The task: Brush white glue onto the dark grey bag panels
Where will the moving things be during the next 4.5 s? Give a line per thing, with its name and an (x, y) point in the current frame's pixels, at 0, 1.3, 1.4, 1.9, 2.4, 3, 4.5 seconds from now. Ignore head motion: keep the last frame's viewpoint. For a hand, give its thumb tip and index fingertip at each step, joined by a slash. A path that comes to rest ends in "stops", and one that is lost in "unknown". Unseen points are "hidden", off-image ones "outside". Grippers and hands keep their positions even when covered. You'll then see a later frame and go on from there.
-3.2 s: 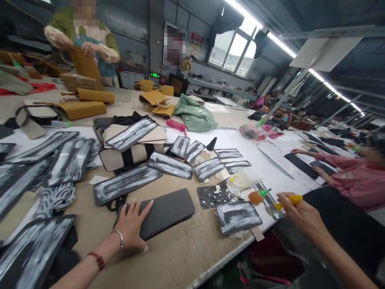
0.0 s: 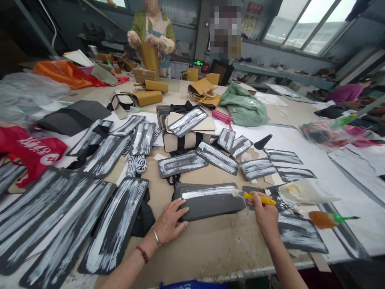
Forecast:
yellow-handled glue brush: (255, 197) (217, 224) (211, 226) (206, 226) (208, 226) (209, 206) (233, 208)
left hand: (182, 219)/(189, 208) (181, 216)/(187, 209) (178, 215)/(187, 208) (176, 218)/(182, 203) (186, 205)/(183, 206) (186, 208)/(182, 208) (184, 209)/(180, 210)
right hand: (254, 192)/(251, 195) (218, 224)/(215, 216) (215, 228)/(210, 219) (203, 230)/(199, 221) (205, 230)/(201, 220) (210, 204)/(207, 201) (235, 205)/(231, 203)

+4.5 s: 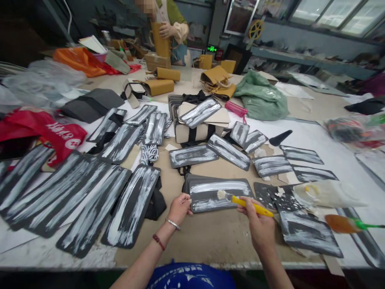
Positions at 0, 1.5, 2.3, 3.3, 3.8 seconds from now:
yellow-handled glue brush: (245, 204) (220, 207) (254, 217) (265, 218) (218, 243)
dark grey bag panel: (220, 194) (225, 198) (226, 197) (226, 202) (206, 223)
left hand: (194, 200)/(190, 201) (194, 201)/(191, 200) (193, 201)/(190, 200) (191, 206)/(188, 204) (175, 229)/(172, 230)
right hand: (248, 201)/(242, 199) (224, 203)/(218, 203) (253, 215)/(250, 208) (267, 220)/(259, 212) (222, 244)/(216, 237)

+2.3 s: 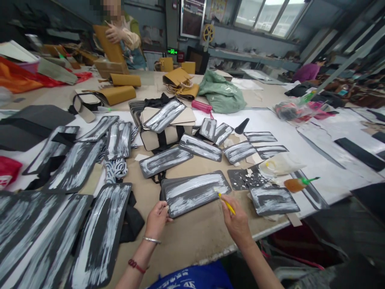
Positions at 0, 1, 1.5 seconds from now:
yellow-handled glue brush: (226, 202) (231, 201) (195, 239)
dark grey bag panel: (197, 193) (197, 196) (188, 220)
left hand: (170, 206)/(168, 206) (166, 212)/(165, 211) (155, 241)/(152, 243)
right hand: (225, 201)/(222, 195) (232, 202)/(227, 197) (198, 238)/(194, 234)

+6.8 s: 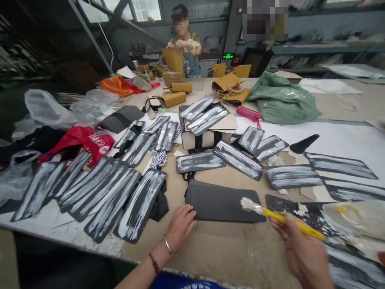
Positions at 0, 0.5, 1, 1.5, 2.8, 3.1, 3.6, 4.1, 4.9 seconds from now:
yellow-handled glue brush: (282, 218) (211, 193) (235, 196) (254, 199) (280, 228) (268, 230) (210, 207) (196, 200) (207, 210)
left hand: (191, 220)/(196, 213) (190, 215)/(198, 206) (191, 214)/(198, 205) (192, 212)/(200, 206) (189, 204)/(195, 202) (189, 205)/(196, 202) (187, 204)/(191, 203) (186, 203)/(189, 207) (186, 205)/(189, 207)
right hand: (272, 212)/(269, 211) (213, 189)/(214, 191) (234, 190)/(235, 194) (256, 194)/(254, 197) (282, 223)/(282, 225) (272, 228)/(273, 229) (210, 210)/(209, 202) (195, 205)/(192, 197) (210, 207)/(211, 209)

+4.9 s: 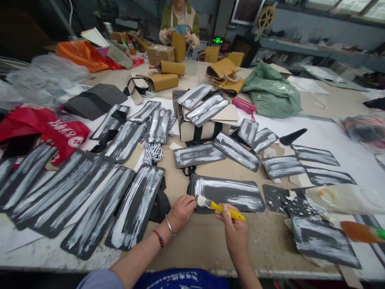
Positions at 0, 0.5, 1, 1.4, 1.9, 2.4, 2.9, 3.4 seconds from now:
yellow-handled glue brush: (220, 209) (246, 215) (297, 221) (272, 206) (259, 193) (210, 195) (234, 194) (237, 208)
right hand: (225, 206)/(222, 206) (250, 215)/(245, 212) (294, 218)/(291, 217) (264, 211)/(262, 202) (253, 195)/(251, 188) (209, 200)/(203, 192) (233, 199)/(228, 191) (237, 215)/(233, 206)

